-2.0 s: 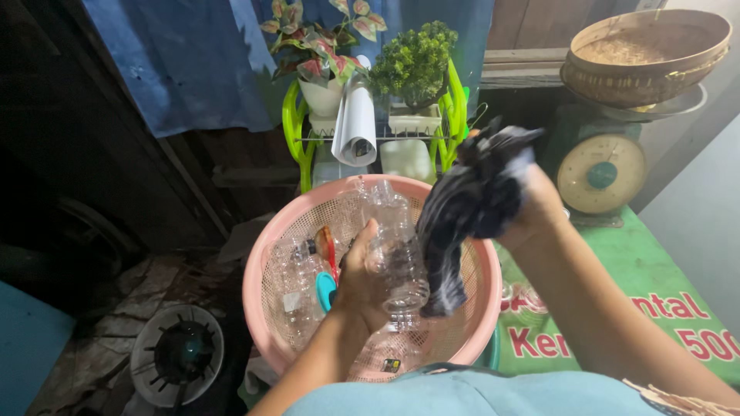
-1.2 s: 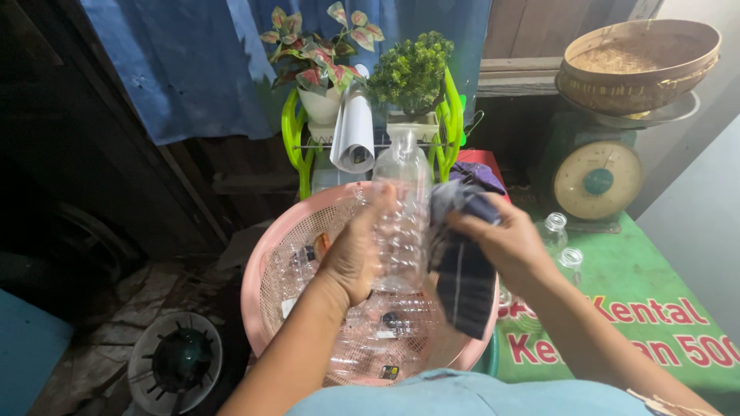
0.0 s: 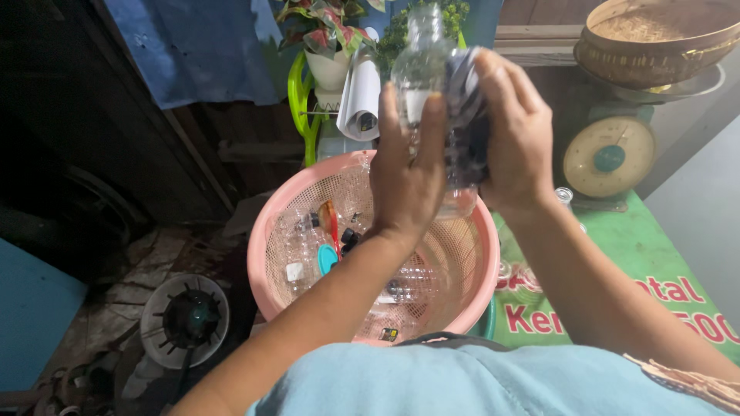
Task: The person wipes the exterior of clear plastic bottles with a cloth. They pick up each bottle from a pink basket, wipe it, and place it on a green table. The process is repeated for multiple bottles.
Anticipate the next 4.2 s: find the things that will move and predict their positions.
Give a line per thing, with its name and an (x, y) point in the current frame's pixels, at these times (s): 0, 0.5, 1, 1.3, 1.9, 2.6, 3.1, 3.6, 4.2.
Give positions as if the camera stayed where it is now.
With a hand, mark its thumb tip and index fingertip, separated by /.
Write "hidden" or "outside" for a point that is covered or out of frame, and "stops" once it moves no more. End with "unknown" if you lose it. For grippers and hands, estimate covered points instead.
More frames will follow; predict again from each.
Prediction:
dark plaid cloth: (467, 116) (457, 145) (449, 137) (427, 176) (422, 169) (427, 216) (441, 181) (445, 180) (438, 177)
clear plastic bottle: (430, 110) (419, 103) (423, 165) (399, 164) (401, 181) (397, 196) (410, 184) (418, 200) (411, 222)
left hand: (441, 104)/(386, 82) (425, 93)/(376, 85) (422, 153)/(385, 136) (397, 146)/(360, 136) (389, 163)/(364, 153) (417, 180)/(367, 173) (411, 173)/(388, 157) (394, 179)/(409, 173) (417, 181)/(411, 172)
right hand: (490, 65)/(470, 57) (452, 119)/(456, 95) (451, 101)/(446, 90) (439, 121)/(418, 122) (399, 160)/(418, 134) (427, 163)/(418, 161) (432, 154)/(437, 141) (445, 133)/(430, 129) (428, 146)/(417, 143)

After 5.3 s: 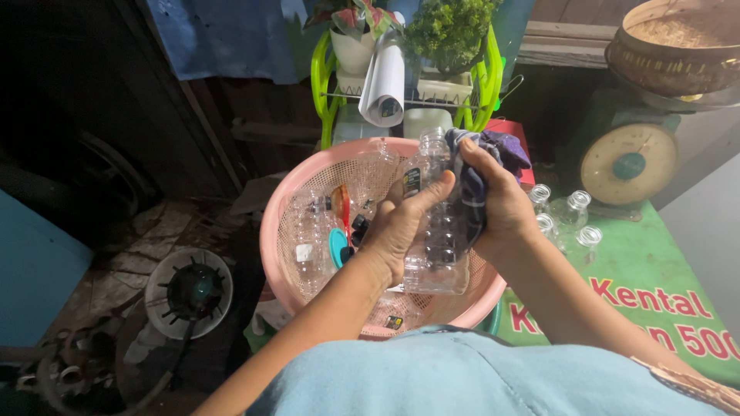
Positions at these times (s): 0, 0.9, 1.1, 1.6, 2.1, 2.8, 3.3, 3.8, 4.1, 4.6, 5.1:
dark plaid cloth: (471, 185) (424, 189) (410, 209) (426, 202) (425, 212) (447, 228) (440, 246) (444, 230) (452, 222) (448, 247) (469, 246)
clear plastic bottle: (435, 215) (389, 166) (390, 176) (387, 185) (394, 207) (428, 239) (414, 233) (424, 238) (430, 233) (421, 231) (437, 215)
left hand: (447, 180)/(439, 178) (378, 127)/(412, 145) (393, 134)/(427, 160) (375, 141)/(407, 157) (381, 168)/(419, 181) (409, 194)/(425, 207) (396, 187)/(397, 205) (405, 191)/(407, 203) (414, 182)/(415, 200) (421, 185)/(410, 199) (423, 160)/(455, 180)
right hand: (468, 144)/(446, 148) (408, 212)/(416, 151) (399, 245)/(403, 180) (407, 229)/(427, 167) (413, 225)/(426, 183) (422, 175)/(418, 173) (429, 194)/(423, 198) (416, 183)/(425, 174) (437, 167)/(426, 175) (435, 191)/(414, 210) (472, 172)/(447, 177)

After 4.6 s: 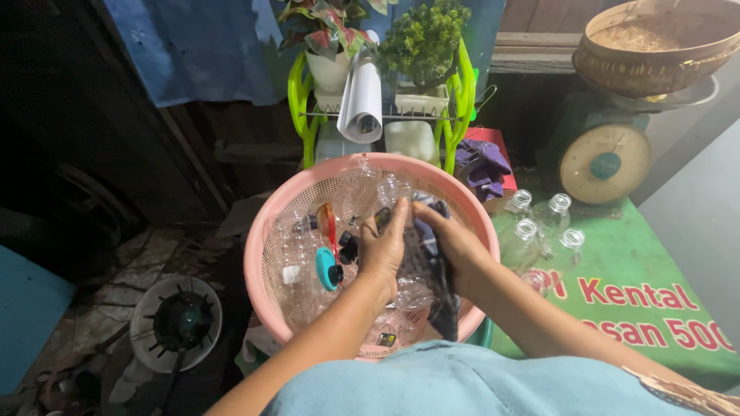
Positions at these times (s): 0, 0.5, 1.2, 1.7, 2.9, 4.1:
dark plaid cloth: (435, 260) (455, 258) (461, 251) (490, 238) (535, 213) (521, 187)
clear plastic bottle: (407, 245) (421, 229) (446, 225) (527, 217) (591, 290) (539, 290)
left hand: (404, 201)/(395, 214) (404, 177)/(437, 194) (419, 172)/(454, 194) (527, 178)/(531, 193) (535, 216)/(543, 186) (515, 190)/(526, 161)
right hand: (418, 205)/(399, 225) (453, 185)/(429, 190) (470, 191)/(448, 207) (584, 187)/(537, 197) (616, 266)/(630, 253) (548, 282)/(555, 249)

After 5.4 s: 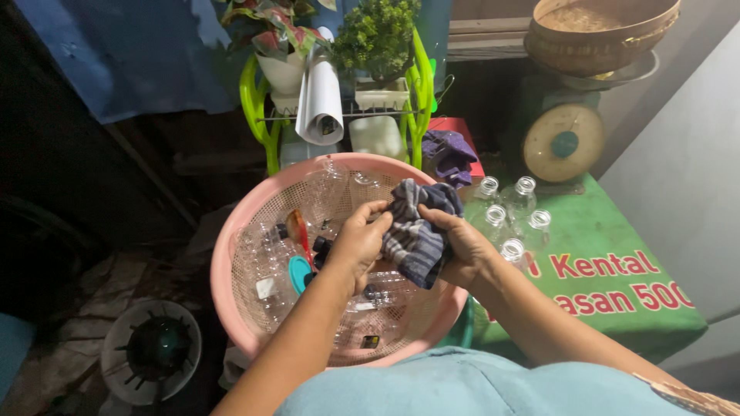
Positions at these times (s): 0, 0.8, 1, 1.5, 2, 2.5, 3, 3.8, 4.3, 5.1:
dark plaid cloth: (417, 231) (416, 243) (418, 238) (393, 231) (342, 235) (379, 255) (376, 222) (413, 215) (411, 221) (416, 227)
clear plastic bottle: (377, 295) (341, 269) (338, 259) (333, 238) (343, 291) (353, 271) (387, 281) (393, 260) (392, 265) (388, 268)
left hand: (388, 220)/(390, 209) (351, 279)/(335, 240) (313, 232)/(300, 211) (300, 229)/(329, 243) (330, 231)/(359, 236) (317, 208)/(336, 227) (344, 216)/(374, 222) (380, 203)/(383, 197) (382, 209)/(377, 225) (378, 216)/(370, 227)
right hand: (424, 207)/(407, 213) (420, 225)/(416, 223) (422, 220)/(417, 218) (376, 220)/(383, 197) (328, 245)/(331, 228) (363, 254)/(359, 243) (359, 240)/(355, 217) (395, 186)/(387, 184) (393, 211)/(390, 204) (398, 200)/(393, 204)

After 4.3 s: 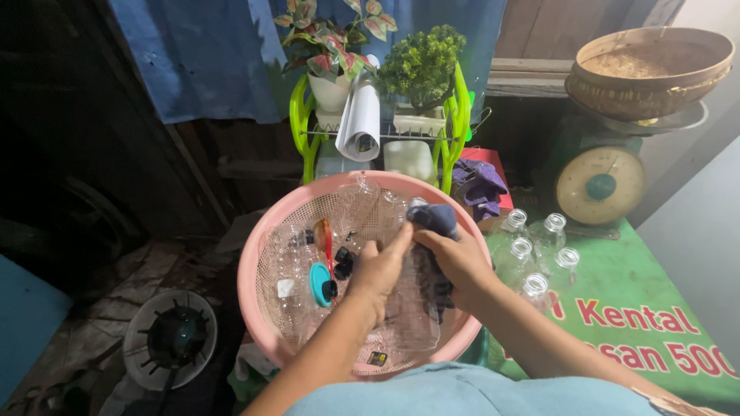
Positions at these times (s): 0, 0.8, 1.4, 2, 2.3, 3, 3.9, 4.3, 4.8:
clear plastic bottle: (413, 283) (409, 285) (411, 271) (411, 269) (415, 274) (408, 271) (406, 265) (406, 263) (399, 261)
left hand: (408, 228)/(400, 244) (404, 234)/(393, 245) (387, 219)/(422, 228) (417, 221)/(387, 229) (405, 221)/(402, 229) (420, 236)/(400, 238) (427, 233)/(392, 244) (394, 218)/(415, 230) (391, 221)/(383, 226)
right hand: (418, 231)/(416, 224) (424, 220)/(419, 224) (427, 212)/(408, 227) (418, 214)/(419, 199) (425, 210)/(416, 218) (423, 212)/(422, 205) (416, 213)/(421, 202) (426, 209)/(410, 224) (422, 216)/(410, 224)

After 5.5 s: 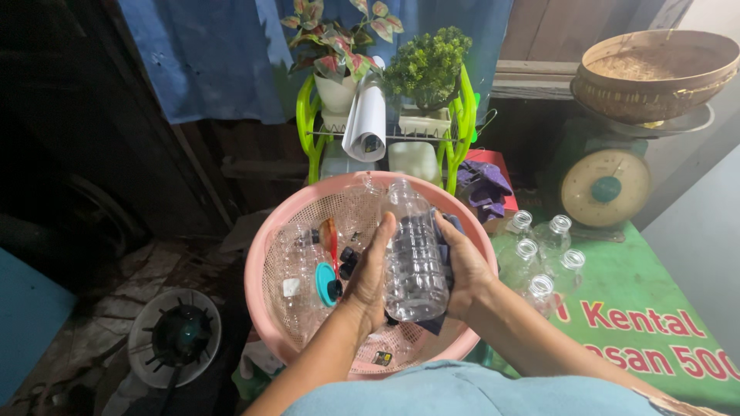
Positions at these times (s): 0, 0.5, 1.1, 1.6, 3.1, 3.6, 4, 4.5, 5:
dark plaid cloth: (437, 263) (439, 239) (419, 293) (401, 293) (423, 250) (429, 281) (413, 287) (389, 277) (382, 259)
clear plastic bottle: (410, 252) (405, 249) (395, 247) (366, 243) (368, 231) (411, 242) (394, 243) (419, 218) (393, 237)
left hand: (387, 219)/(415, 225) (412, 222)/(406, 229) (384, 216)/(402, 223) (353, 209)/(363, 219) (363, 197)/(346, 231) (399, 221)/(417, 225) (391, 213)/(397, 223) (378, 240)/(385, 247) (342, 215)/(399, 212)
right hand: (435, 215)/(414, 232) (427, 211)/(414, 219) (418, 230)/(390, 245) (410, 238)/(380, 256) (426, 271)/(423, 237) (443, 219)/(410, 241) (415, 232)/(431, 220) (438, 215)/(417, 204) (395, 244)/(411, 201)

